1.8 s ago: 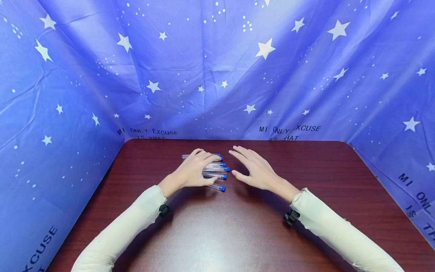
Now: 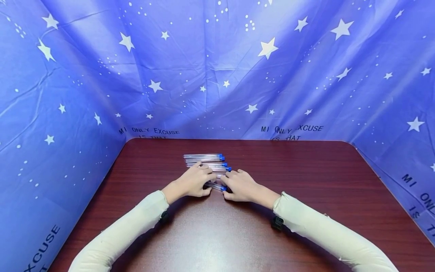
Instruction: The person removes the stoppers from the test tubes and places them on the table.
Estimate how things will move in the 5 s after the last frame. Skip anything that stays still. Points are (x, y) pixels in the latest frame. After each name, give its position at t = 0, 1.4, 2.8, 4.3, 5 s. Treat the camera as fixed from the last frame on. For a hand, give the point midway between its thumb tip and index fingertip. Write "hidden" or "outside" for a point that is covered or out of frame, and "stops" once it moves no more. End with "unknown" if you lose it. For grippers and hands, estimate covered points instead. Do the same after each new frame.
clear test tube: (207, 183) (212, 162) (222, 158) stops
blue stopper: (224, 189) (236, 162) (247, 158) stops
left hand: (217, 186) (226, 162) (237, 158) stops
right hand: (230, 189) (243, 163) (254, 159) stops

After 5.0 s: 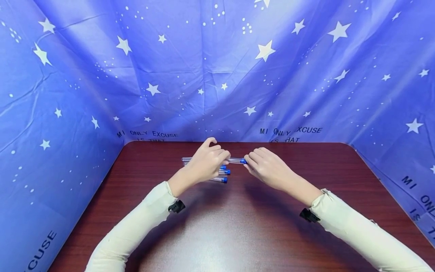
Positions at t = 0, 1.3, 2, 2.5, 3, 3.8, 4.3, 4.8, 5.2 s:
clear test tube: (219, 159) (220, 159) (221, 159) (220, 160) (220, 158) (221, 158) (221, 158) (219, 163) (218, 176)
blue stopper: (243, 161) (244, 161) (246, 160) (244, 160) (244, 158) (245, 158) (246, 158) (251, 150) (257, 151)
left hand: (233, 159) (234, 158) (235, 159) (232, 160) (234, 158) (235, 159) (235, 158) (234, 164) (234, 176)
right hand: (251, 161) (252, 159) (253, 159) (255, 158) (255, 155) (254, 155) (256, 156) (260, 150) (266, 153)

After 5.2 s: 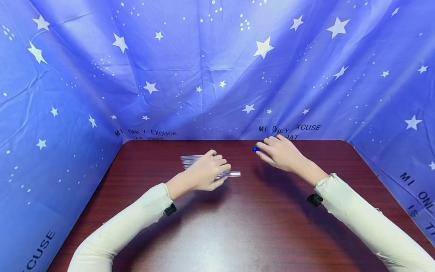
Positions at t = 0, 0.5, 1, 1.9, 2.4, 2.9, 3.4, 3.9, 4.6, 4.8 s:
clear test tube: (217, 174) (215, 183) (212, 189) (210, 193) stops
blue stopper: (256, 149) (257, 152) (255, 159) (257, 165) stops
left hand: (233, 174) (231, 183) (228, 190) (226, 194) (225, 194) (225, 195) (225, 194) (223, 196) (224, 194) (225, 188)
right hand: (264, 150) (265, 154) (263, 161) (265, 166) (264, 166) (264, 166) (264, 166) (264, 165) (263, 163) (258, 161)

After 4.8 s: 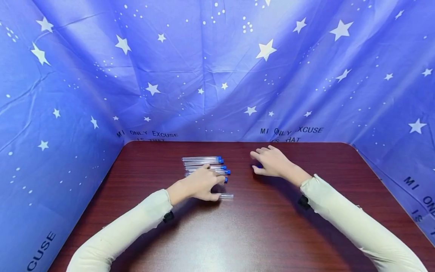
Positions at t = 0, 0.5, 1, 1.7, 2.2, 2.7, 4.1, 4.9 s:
clear test tube: (205, 178) (205, 178) (205, 178) (206, 179) (207, 174) (210, 164) (219, 168) (218, 167)
blue stopper: (226, 181) (226, 181) (226, 181) (224, 181) (226, 175) (231, 165) (243, 170) (241, 169)
left hand: (226, 190) (221, 177) (218, 178) (217, 180) (219, 177) (227, 166) (237, 170) (236, 168)
right hand: (259, 163) (240, 170) (233, 179) (233, 183) (234, 178) (240, 168) (251, 175) (252, 171)

